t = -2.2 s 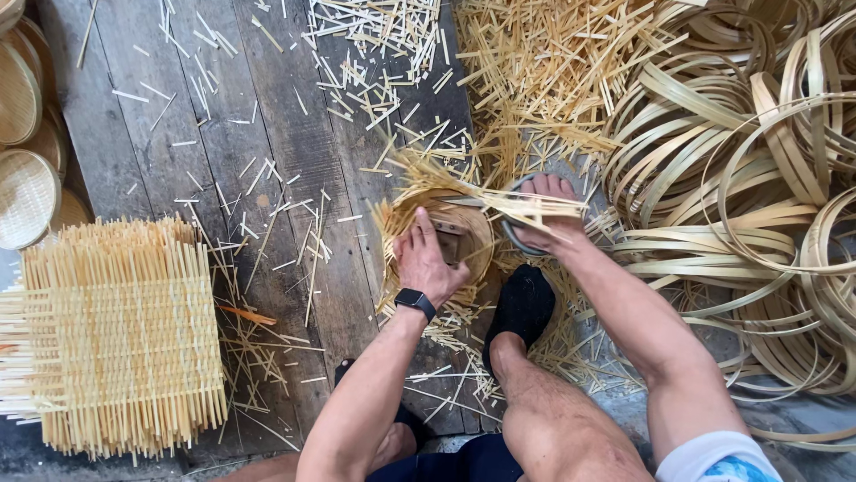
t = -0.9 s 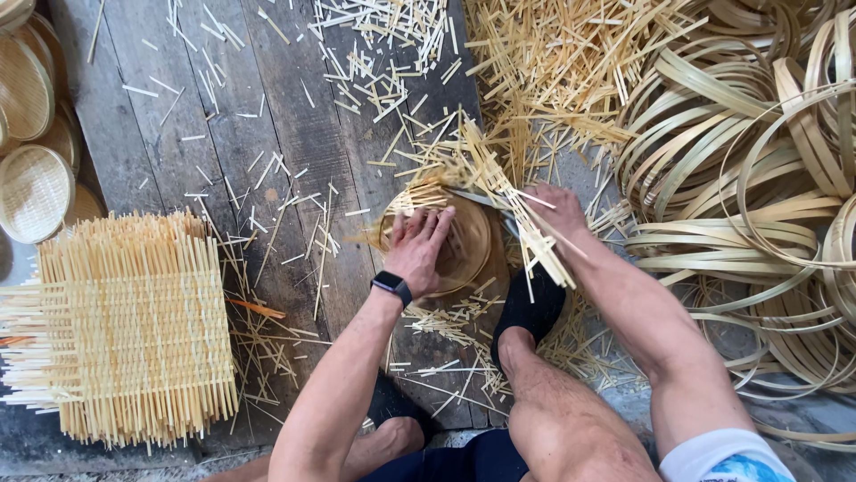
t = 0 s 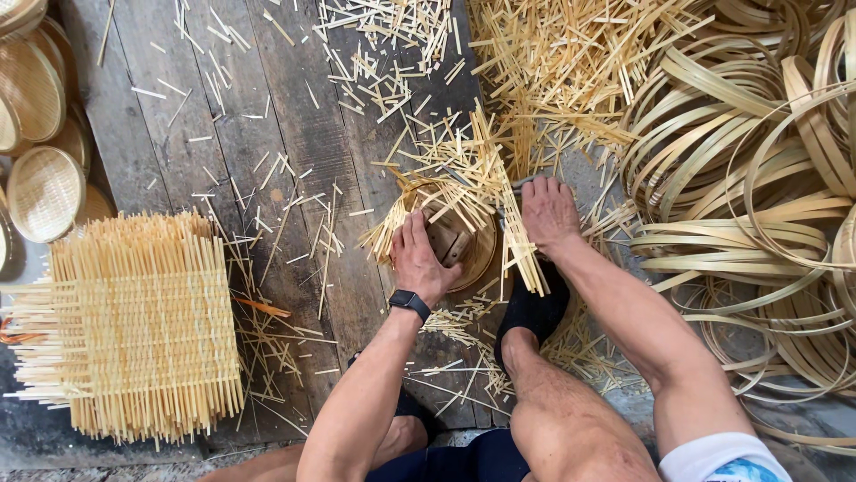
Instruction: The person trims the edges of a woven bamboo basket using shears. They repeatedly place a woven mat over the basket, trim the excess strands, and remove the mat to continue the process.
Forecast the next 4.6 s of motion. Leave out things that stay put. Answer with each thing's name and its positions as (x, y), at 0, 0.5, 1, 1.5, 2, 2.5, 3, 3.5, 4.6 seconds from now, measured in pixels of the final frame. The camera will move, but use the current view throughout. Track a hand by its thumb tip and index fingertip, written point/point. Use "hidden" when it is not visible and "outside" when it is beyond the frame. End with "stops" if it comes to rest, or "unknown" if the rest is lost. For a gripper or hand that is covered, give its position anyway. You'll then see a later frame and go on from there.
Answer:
metal shears: (506, 194) (517, 206) (495, 198) (511, 205) (506, 201) (518, 191) (573, 160) (561, 201) (561, 201)
round wooden mold with handle: (447, 240) (440, 240) (442, 240) (435, 247) (431, 246) (437, 245) (450, 256) (451, 264) (453, 263)
round woven bamboo basket: (443, 240) (437, 241) (441, 244) (433, 248) (429, 248) (437, 246) (450, 256) (451, 264) (453, 263)
bunch of bamboo trimmings: (508, 208) (504, 202) (502, 207) (515, 221) (510, 218) (518, 205) (546, 78) (537, 89) hidden
left hand: (455, 268)/(412, 209) (443, 279)/(427, 208) (460, 266)/(406, 211) (435, 281)/(430, 206) (441, 269)/(410, 203) (457, 276)/(413, 205) (439, 219)/(407, 191) (445, 212)/(433, 207) (421, 207)/(416, 201)
right hand: (536, 199)/(538, 194) (545, 207)/(541, 202) (524, 204)/(533, 196) (519, 202)/(528, 206) (536, 212)/(543, 211) (532, 197)/(534, 190) (541, 182)/(554, 187) (505, 204)/(516, 164) (501, 237)/(511, 239)

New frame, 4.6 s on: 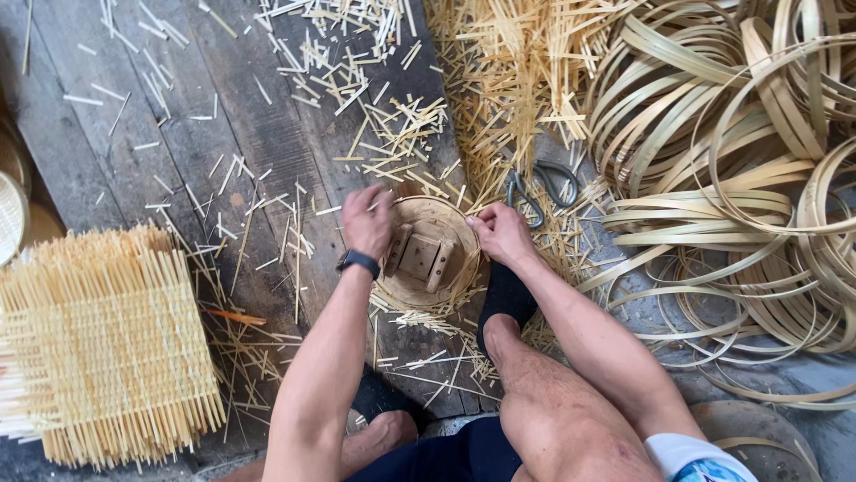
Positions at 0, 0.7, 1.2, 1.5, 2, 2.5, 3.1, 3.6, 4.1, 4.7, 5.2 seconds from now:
round wooden mold with handle: (424, 253) (413, 239) (413, 244) (404, 240) (431, 241) (426, 250) (424, 268) (431, 270) (532, 221) (439, 255) (410, 242)
round woven bamboo basket: (424, 253) (398, 249) (397, 256) (387, 253) (397, 257) (400, 262) (370, 294) (382, 277) (357, 253) hidden hidden
left hand: (387, 198)/(382, 193) (366, 254)/(374, 252) (379, 272)/(390, 273) (385, 283)/(392, 279) (398, 290)/(385, 261) (407, 242)/(398, 221) (392, 239)/(397, 233) (367, 237)/(381, 244) (334, 254)/(337, 259) (388, 240)/(392, 232) (230, 315)/(153, 310)
right hand: (470, 223)/(482, 224) (468, 247)/(462, 243) (462, 250)/(461, 256) (449, 258)/(449, 262) (425, 285)/(459, 206) (414, 300)/(449, 223) (423, 306)/(441, 237) (435, 305)/(448, 229) (530, 249)/(569, 187) (481, 223)/(450, 228) (457, 240)/(452, 244)

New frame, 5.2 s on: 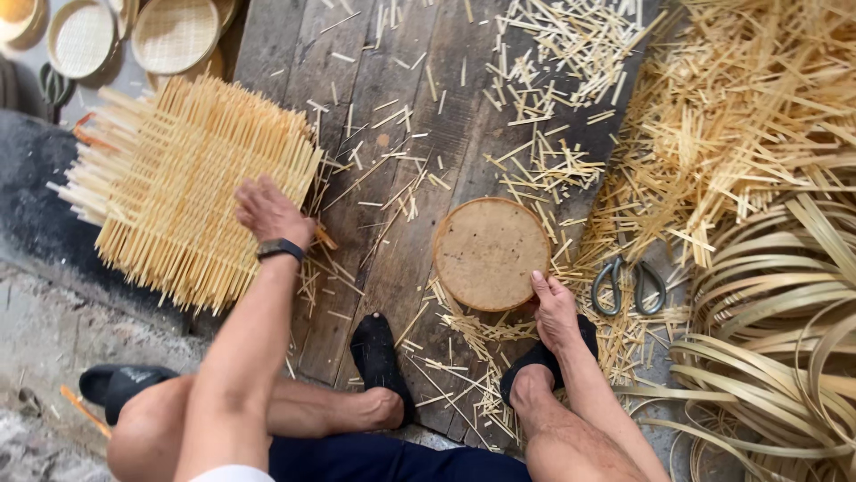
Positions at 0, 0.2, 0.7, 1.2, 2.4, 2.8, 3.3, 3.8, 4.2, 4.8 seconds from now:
woven bamboo mat: (210, 197) (208, 190) (168, 196) (495, 243) (509, 242) (508, 242) (518, 236) stops
thin bamboo hoop: hidden hidden hidden hidden outside outside outside (640, 282) (568, 235) (541, 281)
left hand: (309, 222)/(260, 178) (276, 213)/(248, 193) (227, 195)/(211, 162) (466, 316)/(494, 298) (473, 301)/(508, 256) (474, 300)/(507, 256) (577, 288)/(567, 229) (523, 202)/(546, 223) (467, 211)/(481, 241) (468, 191)/(465, 223)
right hand: (537, 275)/(528, 277) (542, 276)/(529, 275) (573, 268)/(566, 264) (555, 271)/(561, 254) (819, 397)/(839, 397) outside outside (845, 267)/(782, 297) (715, 246)/(676, 247) (673, 253)/(633, 276)

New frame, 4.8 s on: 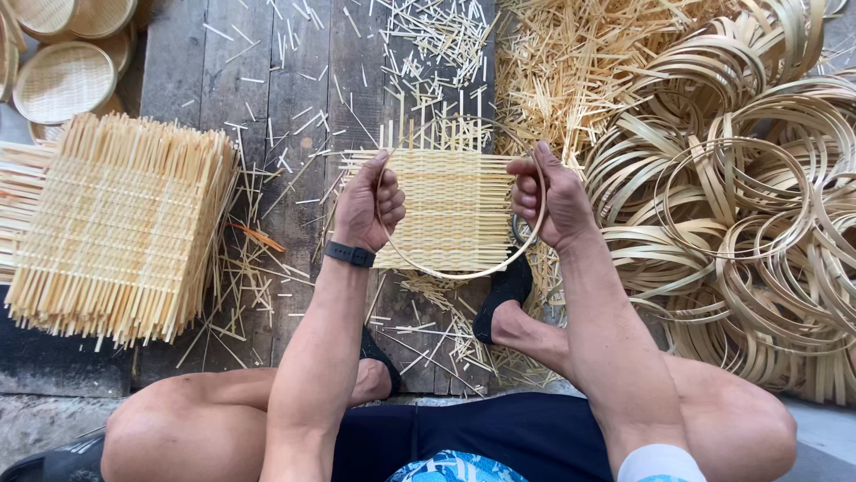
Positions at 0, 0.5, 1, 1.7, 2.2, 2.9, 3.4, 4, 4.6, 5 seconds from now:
woven bamboo mat: (435, 209) (435, 209) (435, 209) (435, 209) (435, 209) (426, 172) (427, 176) (430, 176) (428, 189) (440, 187)
thin bamboo hoop: (460, 208) (436, 169) (423, 203) (425, 205) (425, 206) (426, 192) (425, 188) (429, 193) (429, 200) (437, 198)
left hand: (378, 153)/(384, 181) (347, 160)/(364, 166) (371, 207)/(366, 203) (374, 205)/(368, 201) (374, 210)/(368, 204) (419, 150)/(418, 145) (418, 145)/(414, 150) (416, 146)/(401, 138) (377, 179)/(374, 180) (424, 152)/(412, 160)
right hand: (542, 149)/(523, 178) (509, 160)/(508, 159) (474, 202)/(477, 196) (476, 201)/(481, 197) (476, 203)/(482, 199) (398, 244)/(396, 201) (430, 151)/(433, 129) (432, 118)/(427, 122) (393, 168)/(403, 136) (409, 259)/(392, 210)

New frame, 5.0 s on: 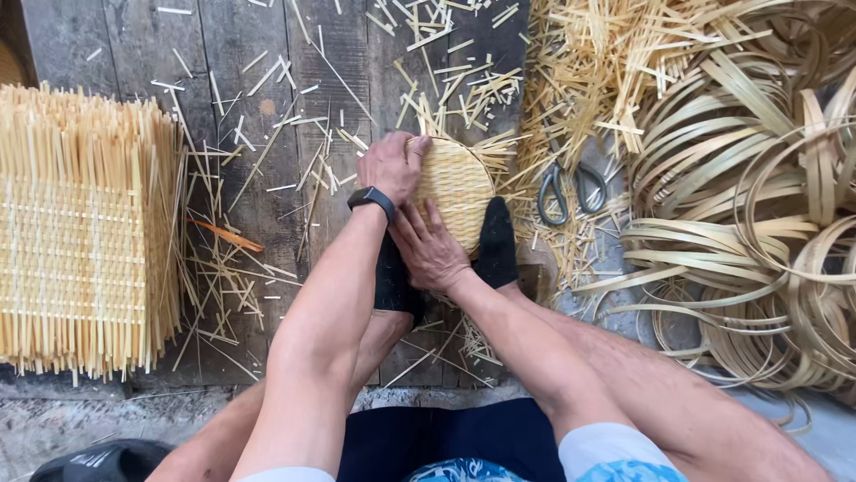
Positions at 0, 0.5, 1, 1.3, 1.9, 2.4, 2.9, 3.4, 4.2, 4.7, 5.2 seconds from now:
metal shears: (567, 177) (567, 177) (567, 177) (567, 177) (567, 177) (557, 199) (566, 199) (530, 201) (529, 209) (528, 196) (519, 185)
round wooden mold with handle: hidden (419, 196) (427, 250) (431, 231) (457, 202) (458, 200) (451, 199) (451, 200) (462, 196) (466, 201) (458, 203)
woven bamboo mat: (445, 194) (423, 178) (429, 248) (430, 227) (460, 205) (461, 204) (453, 204) (451, 206) (462, 203) (463, 208) (453, 207)
thin bamboo hoop: (443, 195) (419, 191) (427, 248) (431, 231) (457, 202) (456, 200) (451, 199) (451, 200) (462, 196) (466, 201) (458, 203)
left hand: (425, 139)/(411, 142) (382, 203)/(381, 184) (366, 269)/(372, 258) (333, 214)/(318, 200) (361, 187)/(349, 169) (483, 225)/(447, 165) (455, 237)/(461, 175) (451, 231)/(468, 187) (480, 236)/(472, 173) (466, 243)/(480, 184) (438, 245)/(484, 198)
right hand: (410, 266)/(388, 214) (474, 216)/(468, 209) (490, 258)/(492, 221) (429, 273)/(379, 223) (445, 233)/(426, 179) (556, 223)/(576, 200) (531, 235)/(531, 241) (510, 230)/(521, 233) (544, 233)/(561, 226) (546, 207)/(562, 203) (542, 194)/(561, 187)

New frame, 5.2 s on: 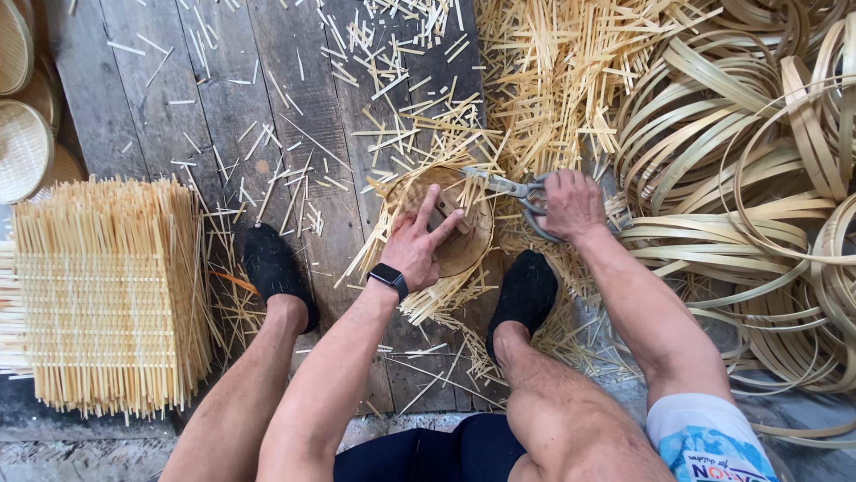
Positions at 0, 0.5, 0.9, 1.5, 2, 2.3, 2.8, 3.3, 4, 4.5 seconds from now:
metal shears: (516, 190) (508, 188) (496, 188) (490, 191) (490, 187) (497, 189) (494, 194) (493, 185) (491, 197) (544, 156)
round wooden mold with handle: (440, 220) (425, 224) (428, 224) (432, 224) (432, 227) (429, 231) (429, 231) (434, 234) (430, 243) (433, 244)
woven bamboo mat: (435, 225) (420, 228) (423, 224) (428, 222) (432, 225) (429, 228) (429, 231) (434, 234) (430, 243) (433, 244)
thin bamboo hoop: (440, 220) (425, 224) (428, 224) (432, 224) (432, 227) (429, 231) (429, 231) (434, 234) (430, 243) (433, 244)
bunch of bamboo trimmings: hidden hidden (446, 182) (486, 178) (489, 160) (486, 169) (474, 166) (486, 179) (498, 210) (522, 73)
left hand: (426, 263)/(463, 213) (462, 246)/(436, 201) (445, 260)/(450, 216) (465, 236)/(410, 190) (455, 256)/(436, 192) (443, 267)/(445, 204) (468, 248)/(434, 200) (460, 265)/(456, 211) (441, 285)/(460, 241) (444, 281)/(463, 245)
right hand: (539, 198)/(558, 188) (525, 200)/(548, 184) (529, 194)/(539, 179) (517, 201)/(531, 180) (533, 179)/(533, 172) (528, 199)/(543, 186) (522, 210)/(537, 185) (522, 213)/(535, 185) (515, 200)/(535, 198) (543, 189)/(561, 201)

